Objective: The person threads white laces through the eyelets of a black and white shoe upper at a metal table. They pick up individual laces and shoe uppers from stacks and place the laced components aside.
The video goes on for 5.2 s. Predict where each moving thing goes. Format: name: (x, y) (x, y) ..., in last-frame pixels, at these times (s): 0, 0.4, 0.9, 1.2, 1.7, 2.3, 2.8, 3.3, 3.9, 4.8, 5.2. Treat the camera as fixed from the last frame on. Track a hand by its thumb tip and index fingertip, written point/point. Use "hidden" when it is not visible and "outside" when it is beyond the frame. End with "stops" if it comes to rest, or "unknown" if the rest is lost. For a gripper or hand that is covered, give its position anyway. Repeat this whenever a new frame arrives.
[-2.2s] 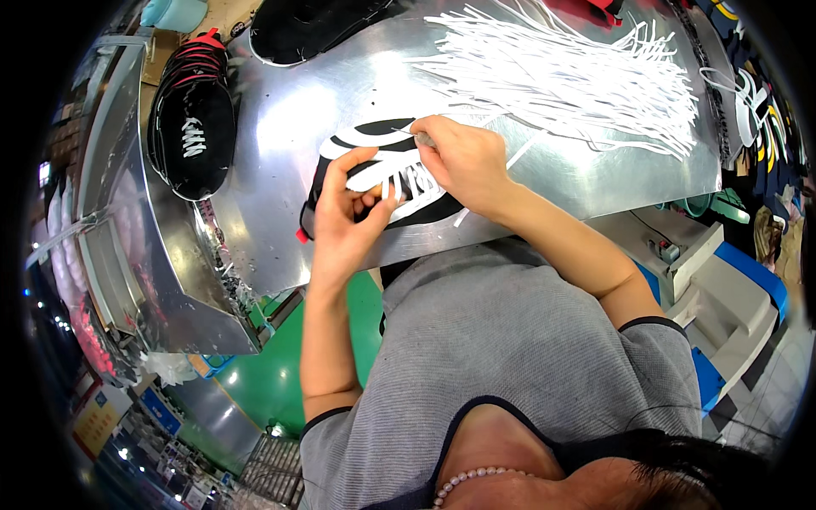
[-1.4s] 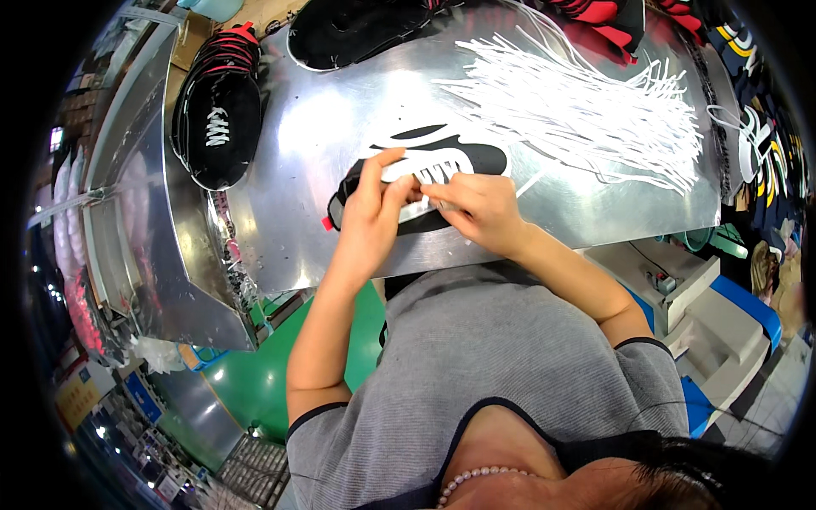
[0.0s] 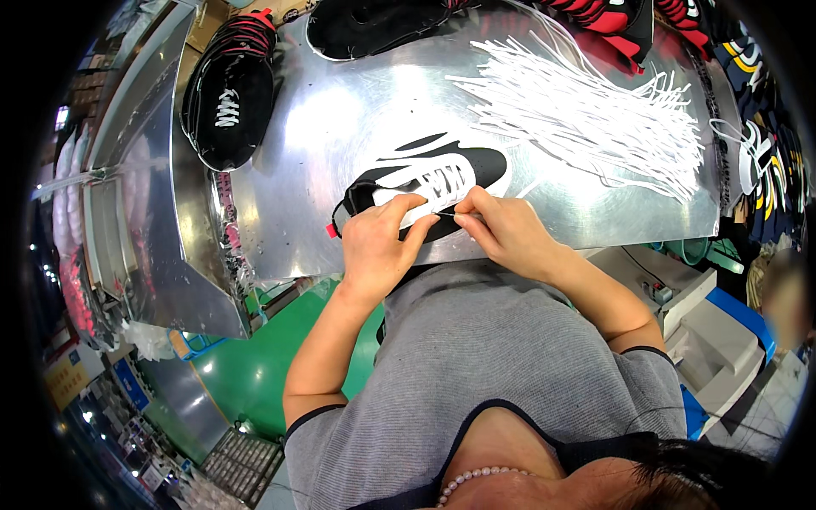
black and white shoe upper: (421, 186) (432, 189) (433, 202) (398, 196) (219, 101) (221, 78) stops
black and white shoe upper: (370, 23) (370, 23) (370, 23) (370, 23) (370, 23) (372, 9) (419, 120) (406, 189) (376, 108) (404, 157) (401, 169)
white shoelace: (442, 182) (454, 184) (456, 196) (421, 169) (237, 109) (221, 75) stops
white shoelace: (524, 193) (524, 193) (524, 193) (509, 196) (484, 202) (472, 88) (403, 345) (456, 176) (446, 133) (450, 186) (451, 190)
small lacing hook tool: (456, 214) (468, 207) hidden hidden hidden (491, 90) (473, 311) (470, 166) (476, 146) (477, 176) (465, 170)
left hand: (433, 219)/(419, 203) (441, 225)/(437, 206) (395, 266)/(377, 246) (338, 225)/(359, 191) (280, 58)/(256, 60) (319, 44)/(309, 44) (452, 210)/(466, 175) (412, 167)/(396, 183) (390, 100)/(414, 117) (426, 160)/(438, 163) (437, 172)/(437, 159)
right hand: (460, 221)/(468, 212) (468, 205)/(471, 200) (526, 151)/(521, 138) (484, 143)/(481, 130) (503, 211)/(503, 198) (479, 103)/(479, 92) (474, 334)/(455, 322) (451, 167)/(448, 166) (454, 144)/(449, 143) (461, 182)/(467, 172) (460, 174)/(467, 171)

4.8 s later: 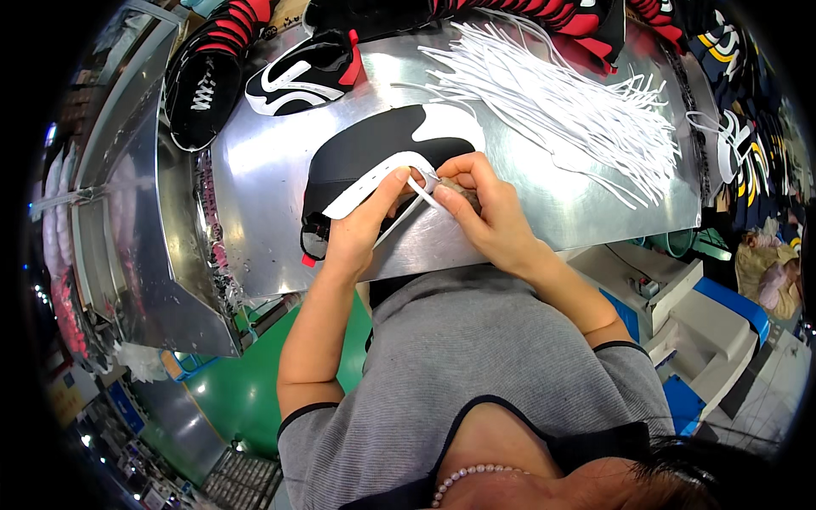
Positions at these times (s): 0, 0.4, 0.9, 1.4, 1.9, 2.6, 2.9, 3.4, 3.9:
black and white shoe upper: (380, 172) (378, 184) (373, 191) (375, 161) (329, 115) (393, 165) (389, 163) (395, 163) (379, 174)
white shoelace: (427, 198) (429, 201) (416, 202) (419, 176) (361, 148) (427, 151) (428, 152) (423, 154) (430, 197)
small lacing hook tool: (453, 186) (441, 181) (502, 136) (475, 114) (446, 222) (448, 136) (453, 136) (441, 182) (520, 142)
left hand: (403, 174)/(415, 176) (414, 184)/(413, 172) (392, 192)/(404, 195) (405, 208)/(395, 183) (318, 170)/(309, 154) (412, 187)/(402, 172) (420, 170)/(406, 175) (418, 183)/(409, 176) (398, 219)/(405, 208)
right hand: (437, 193)/(443, 183) (436, 185)/(443, 182) (471, 161)/(481, 136) (445, 123)/(456, 98) (430, 235)/(437, 233) (423, 143)/(417, 137) (433, 136)/(439, 119) (440, 185)/(447, 180) (498, 155)/(507, 143)

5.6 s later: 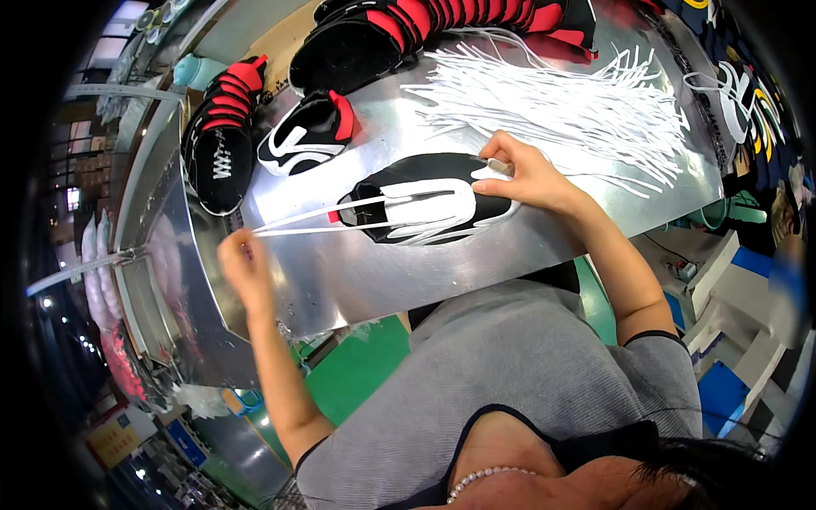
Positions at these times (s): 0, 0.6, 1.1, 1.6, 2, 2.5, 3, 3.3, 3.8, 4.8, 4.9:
black and white shoe upper: (423, 199) (420, 180) (405, 202) (407, 199) (408, 200) (415, 203) (417, 207) (416, 202) (420, 190) (419, 197) (415, 201)
white shoelace: (325, 219) (429, 174) (445, 194) (438, 200) (443, 210) (451, 206) (447, 218) (353, 210) (444, 200) (418, 214) (423, 217)
small lacing hook tool: (497, 166) (460, 186) (482, 162) (456, 199) (467, 200) hidden hidden hidden (471, 215) (427, 206) (434, 207)
left hand: (245, 240)/(241, 237) (419, 189)/(413, 180) (417, 184)/(429, 213) (426, 198)/(433, 194) (429, 202)/(434, 201) (424, 202)/(429, 197) (430, 214)/(432, 198) (318, 251)/(315, 238) (430, 223)/(421, 212) (437, 235)/(435, 230) (435, 237)/(433, 233)
right hand: (479, 185)/(487, 158) (443, 196)/(438, 185) (457, 176)/(460, 172) (438, 206)/(448, 191) (453, 200)/(459, 197) (461, 181)/(467, 178) (432, 164)/(432, 152) (432, 148)/(434, 136) (469, 217)/(469, 206) (437, 218)/(431, 207) (441, 218)/(434, 206)

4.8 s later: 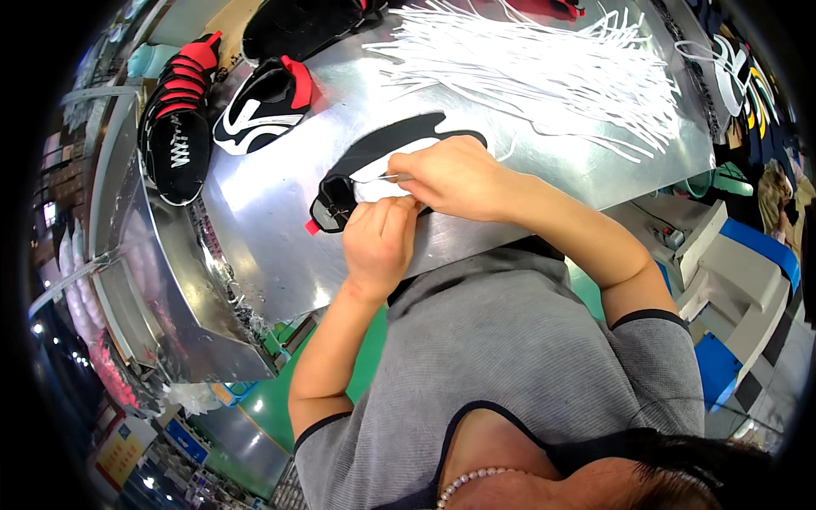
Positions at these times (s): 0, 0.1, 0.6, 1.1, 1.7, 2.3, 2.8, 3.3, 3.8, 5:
black and white shoe upper: (389, 168) (385, 172) (383, 181) (382, 190) (386, 178) (389, 160) (394, 143) (383, 154) (387, 156) (381, 169)
white shoelace: (389, 187) (394, 190) (414, 182) (412, 204) (399, 196) (415, 156) (423, 151) (407, 155) (415, 149) (406, 178)
small lacing hook tool: (398, 177) (407, 178) (419, 145) (427, 170) (449, 155) (470, 143) (464, 165) (447, 153) (449, 155) (498, 161)
left hand: (411, 208)/(408, 203) (409, 211)/(406, 207) (411, 208)/(388, 187) (396, 191)/(374, 180) (388, 198)/(379, 171) (409, 198)/(384, 171) (415, 185)/(407, 178) (403, 186)/(394, 162) (420, 177)/(402, 167) (403, 202)/(402, 196)
right hand: (410, 190)/(402, 178) (415, 190)/(406, 177) (400, 151)/(393, 139) (412, 178)/(415, 164) (395, 187)/(398, 165) (455, 159)/(455, 147) (444, 179)/(445, 174) (428, 166)/(430, 156) (432, 161)/(439, 149) (471, 176)/(468, 155)

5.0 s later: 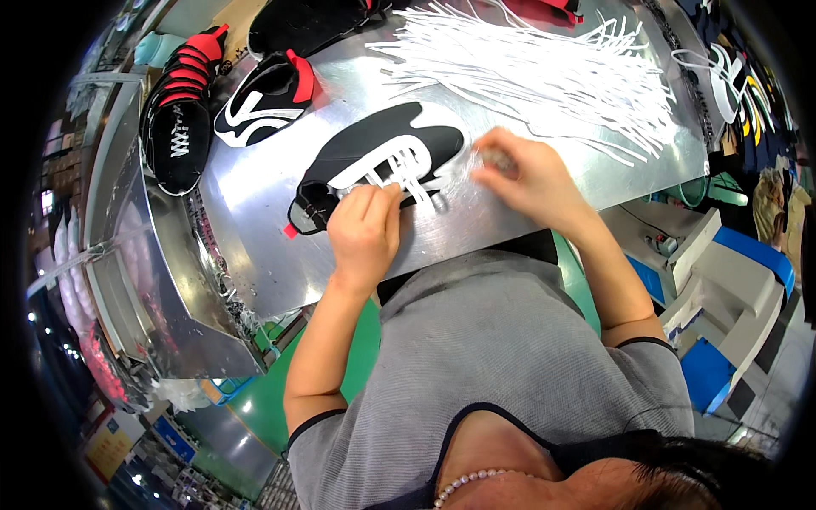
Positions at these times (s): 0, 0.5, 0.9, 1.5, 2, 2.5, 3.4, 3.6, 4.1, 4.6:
black and white shoe upper: (380, 162) (382, 174) (401, 176) (386, 185) (388, 177) (386, 171) (389, 157) (368, 157) (362, 160) (368, 162)
white shoelace: (404, 172) (420, 194) (423, 173) (423, 193) (412, 202) (416, 185) (411, 159) (382, 149) (378, 154) (385, 162)
small lacing hook tool: (496, 158) (411, 159) (443, 112) (422, 158) (428, 153) (434, 148) (418, 200) (411, 202) (420, 181) (402, 186)
left hand: (399, 195)/(399, 189) (410, 202)/(408, 197) (413, 202)/(392, 168) (402, 181)/(376, 155) (395, 186)/(385, 157) (398, 177)/(377, 140) (377, 158)/(371, 132) (385, 205)/(365, 168) (379, 187)/(361, 176) (392, 198)/(379, 184)
right hand: (468, 172)/(467, 151) (412, 172)/(404, 159) (420, 128)/(415, 111) (421, 163)/(424, 157) (407, 178)/(412, 168) (425, 157)/(422, 143) (419, 208)/(407, 199) (416, 206)/(387, 186) (410, 191)/(410, 178) (402, 191)/(412, 183)

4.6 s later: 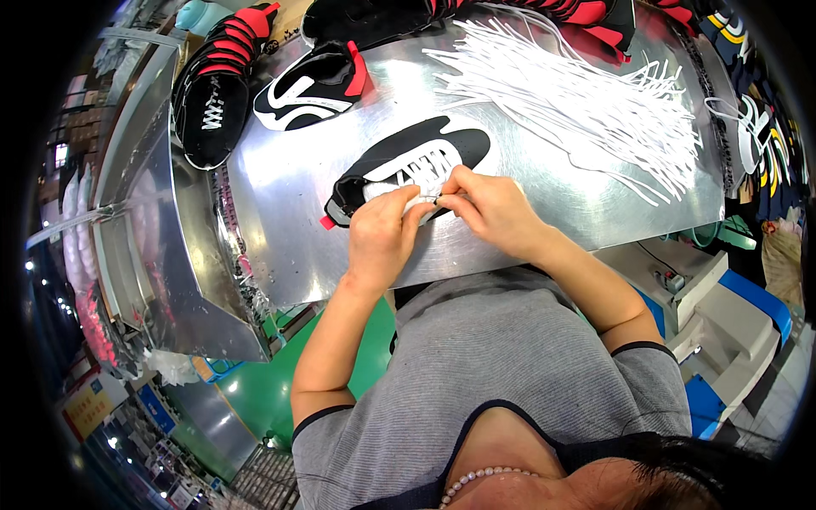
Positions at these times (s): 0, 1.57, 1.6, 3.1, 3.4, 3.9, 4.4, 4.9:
black and white shoe upper: (411, 168) (428, 201) (427, 201) (205, 133) (211, 123) stops
black and white shoe upper: (311, 87) (311, 87) (311, 87) (311, 87) (301, 95) (359, 195) (365, 192) (362, 201)
white shoelace: (427, 171) (448, 201) (447, 201) (208, 128) (210, 120) stops
white shoelace: hidden hidden hidden hidden hidden (510, 197) (411, 170) (409, 230)
small lacing hook tool: (442, 198) (461, 158) (460, 157) hidden hidden hidden (414, 112) (409, 194)
left hand: (431, 207)/(421, 193) (432, 240)/(428, 225) (430, 243)/(425, 225) (270, 85)/(250, 81) (370, 87)/(350, 56) (346, 278)/(336, 242) (355, 232)/(346, 205) (351, 167)/(372, 188)
right hand: (442, 202)/(452, 196) (458, 164)/(460, 149) (457, 162)/(460, 147) (517, 31)/(513, 22) (514, 23)/(517, 17) (642, 83)/(632, 60) (394, 132)/(384, 128) (391, 204)/(397, 208)

